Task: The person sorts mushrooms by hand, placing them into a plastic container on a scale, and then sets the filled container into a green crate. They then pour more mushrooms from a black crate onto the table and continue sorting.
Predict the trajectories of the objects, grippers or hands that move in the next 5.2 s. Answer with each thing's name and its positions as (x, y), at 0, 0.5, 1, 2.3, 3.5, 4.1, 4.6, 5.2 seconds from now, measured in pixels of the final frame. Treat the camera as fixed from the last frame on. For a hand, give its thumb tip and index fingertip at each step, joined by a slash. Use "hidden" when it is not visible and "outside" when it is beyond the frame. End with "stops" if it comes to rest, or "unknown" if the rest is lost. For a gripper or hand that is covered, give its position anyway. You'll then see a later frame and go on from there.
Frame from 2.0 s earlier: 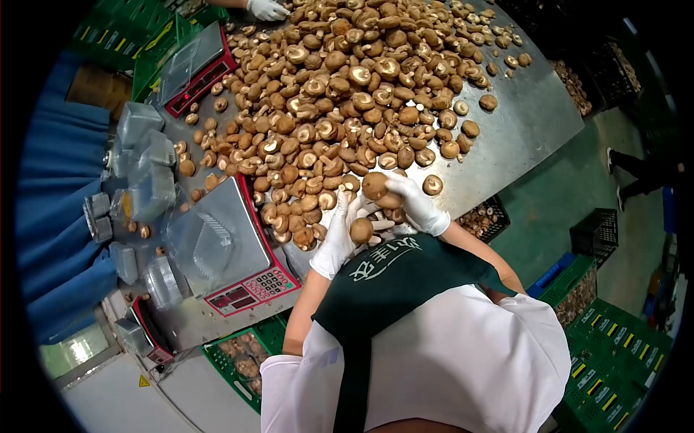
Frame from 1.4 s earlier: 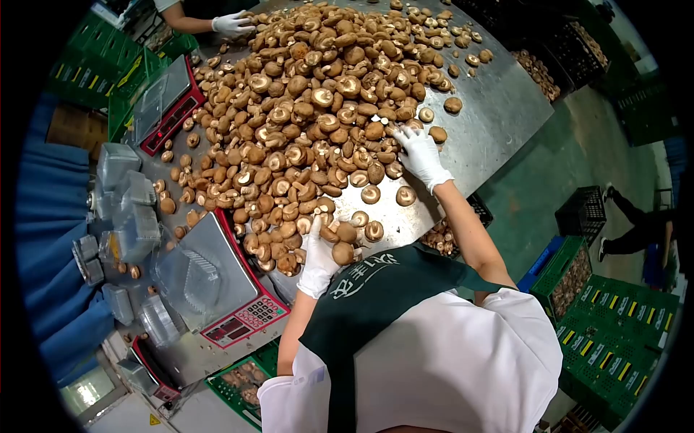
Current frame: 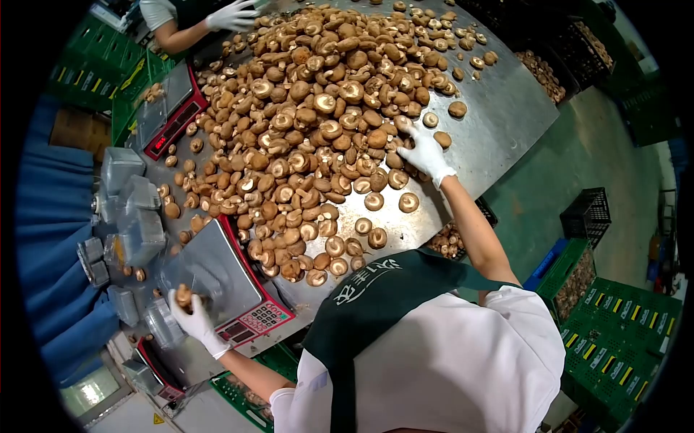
handful of brown mushrooms: (186, 298) (196, 285) (200, 296) stops
left hand: (191, 296)/(172, 289) (202, 277)/(178, 266) (332, 227)/(325, 212) (313, 220)/(302, 206) (298, 184)/(315, 173) (305, 217)/(318, 194) (305, 215)/(324, 193) (301, 215)/(316, 196)
right hand: (398, 150)/(402, 130) (390, 138)/(384, 123) (394, 112)/(399, 119) (363, 165)/(353, 152) (322, 167)/(323, 147) (341, 134)/(331, 115) (355, 146)/(339, 128) (317, 171)/(305, 143)

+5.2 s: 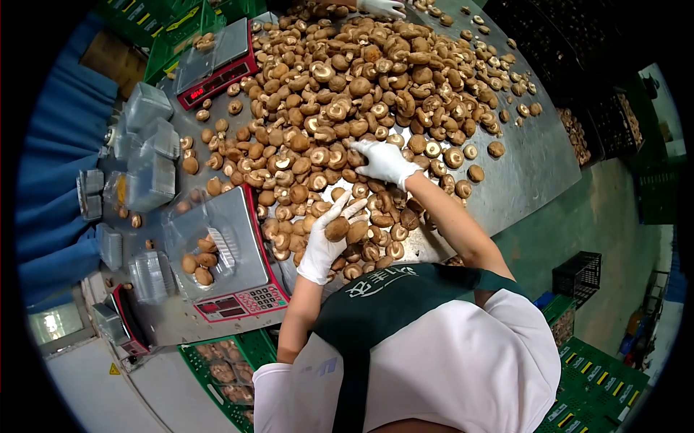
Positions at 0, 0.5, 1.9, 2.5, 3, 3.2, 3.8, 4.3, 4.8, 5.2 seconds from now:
handful of brown mushrooms: (346, 229) (352, 230) (356, 223) (227, 257) (204, 264) (204, 264) hidden hidden hidden hidden
left hand: (337, 209)/(352, 193) (343, 209)/(362, 193) (347, 212)/(355, 194) (211, 263)/(207, 235) (171, 272)/(167, 262) (184, 276)/(172, 264) (176, 254)/(177, 246) (213, 270)/(201, 253) (223, 251)/(202, 235) (231, 253)/(209, 238)
right hand: (357, 169)/(352, 139) (363, 170)/(374, 149) (368, 205)/(351, 187) (355, 210)/(341, 191) (335, 223)/(324, 211) (327, 223)/(319, 211) (320, 219)/(316, 209) (331, 199)/(329, 190) (366, 114)/(358, 97) (368, 126)/(364, 118)

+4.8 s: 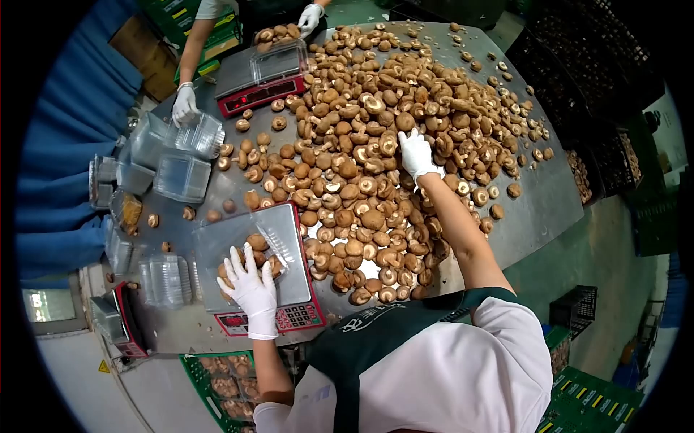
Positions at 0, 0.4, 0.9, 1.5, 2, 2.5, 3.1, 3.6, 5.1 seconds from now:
handful of brown mushrooms: hidden hidden hidden hidden hidden hidden (359, 247) (360, 263) (357, 252)
left hand: (266, 265)/(246, 246) (276, 267)/(253, 250) (247, 279)/(230, 265) (241, 279)/(226, 267) (238, 285)/(223, 273) (246, 275)/(232, 261) (342, 233)/(361, 230) (351, 247)/(368, 237) (350, 229)/(366, 210)
right hand: (409, 150)/(403, 134) (419, 162)/(414, 155) (407, 166)/(404, 154) (399, 193)/(401, 168) (393, 175)/(402, 158) (384, 168)/(386, 154) (362, 190)/(360, 182) (391, 144)/(392, 139) (365, 170)/(361, 157)

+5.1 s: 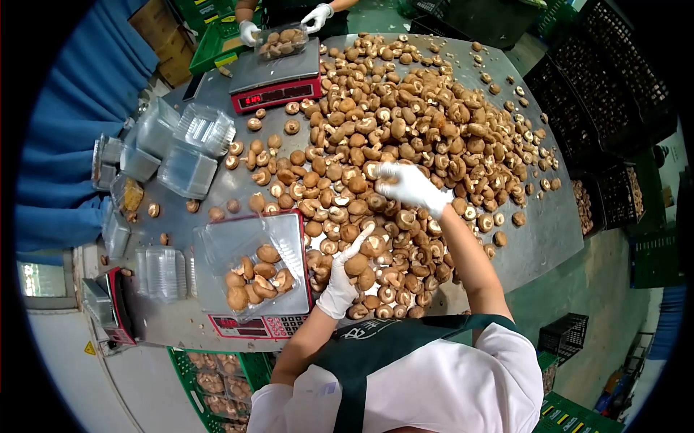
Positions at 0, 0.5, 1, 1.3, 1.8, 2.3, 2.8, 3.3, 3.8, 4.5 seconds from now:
handful of brown mushrooms: (360, 270) (359, 277) (243, 287) (252, 276) (230, 295) (230, 295) hidden hidden hidden hidden
round brown mushroom: hidden (378, 169) (293, 249) (264, 257) (255, 282) (258, 273) stops
brown mushroom: hidden hidden hidden hidden (233, 289) (233, 289) (235, 290) (259, 313) (364, 255) hidden
left hand: (357, 247)/(374, 229) (355, 260)/(370, 231) (239, 294)/(217, 261) (254, 272)/(229, 249) (200, 290)/(204, 274) (168, 278)/(170, 268) (243, 270)/(226, 249) (270, 328)/(245, 294) (213, 273)/(204, 247) (200, 258)/(196, 252)
right hand: (378, 189)/(374, 174) (388, 174)/(378, 166) (291, 255)/(287, 237) (260, 268)/(257, 244) (254, 296)/(239, 273) (336, 221)/(326, 222) (283, 241)/(280, 245) (278, 308)/(271, 299) (375, 222)/(358, 215) (318, 249)/(306, 239)

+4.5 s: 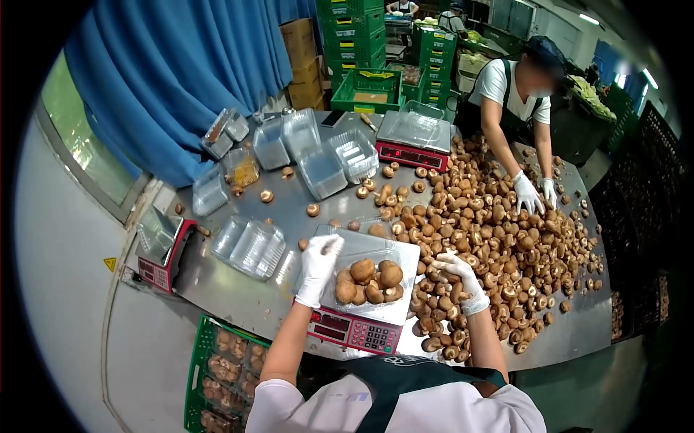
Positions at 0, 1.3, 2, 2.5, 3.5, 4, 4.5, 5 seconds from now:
clear plastic clamshell container: (368, 281) (373, 308) (363, 268) (363, 268) (393, 269) (394, 270) (391, 278) (392, 276)
left hand: (342, 242)/(336, 237) (344, 316)/(338, 302) (313, 307)/(317, 310) (264, 315)/(269, 314) (395, 299)/(391, 259) (395, 296)/(395, 264) (372, 238)/(366, 219) (402, 295)/(398, 283)
right hand: (449, 266)/(439, 258) (416, 301)/(414, 297) (413, 304)/(412, 307) (427, 245)/(425, 236) (408, 290)/(403, 296) (403, 294)/(403, 297) (401, 300)/(401, 306) (416, 297)/(412, 304)

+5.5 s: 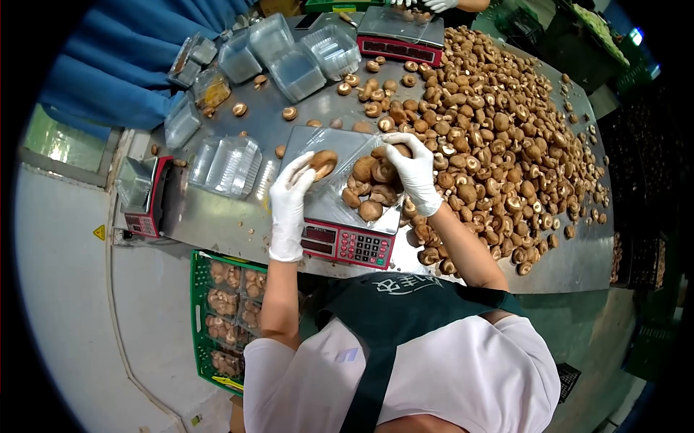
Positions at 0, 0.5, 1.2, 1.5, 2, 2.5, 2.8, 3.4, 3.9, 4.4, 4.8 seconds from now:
clear plastic clamshell container: (373, 182) (378, 182) (378, 182) (379, 179) (373, 178) (365, 187) (368, 192) (351, 205) (247, 301) (261, 311) hidden
large brown mushroom: (322, 165) (431, 228) hidden hidden hidden hidden hidden hidden hidden hidden hidden
left hand: (313, 172)/(309, 156) (430, 250)/(433, 211) (277, 166)/(277, 161) (283, 137)/(284, 131) (371, 221)/(371, 210) (330, 214)/(330, 211) (287, 235)/(297, 231) (347, 244)/(349, 230) (246, 322)/(250, 314) (252, 335)/(252, 336) (232, 181)/(224, 172)
right hand: (386, 147)/(386, 142) (433, 236)/(420, 218) (521, 306)/(530, 300) (528, 256)/(526, 250) (417, 173)/(419, 171) (409, 201)/(409, 200) (435, 190)/(432, 197) (399, 192)/(396, 191) (337, 268)/(336, 269) (326, 276)/(326, 278) (363, 266)/(362, 266)

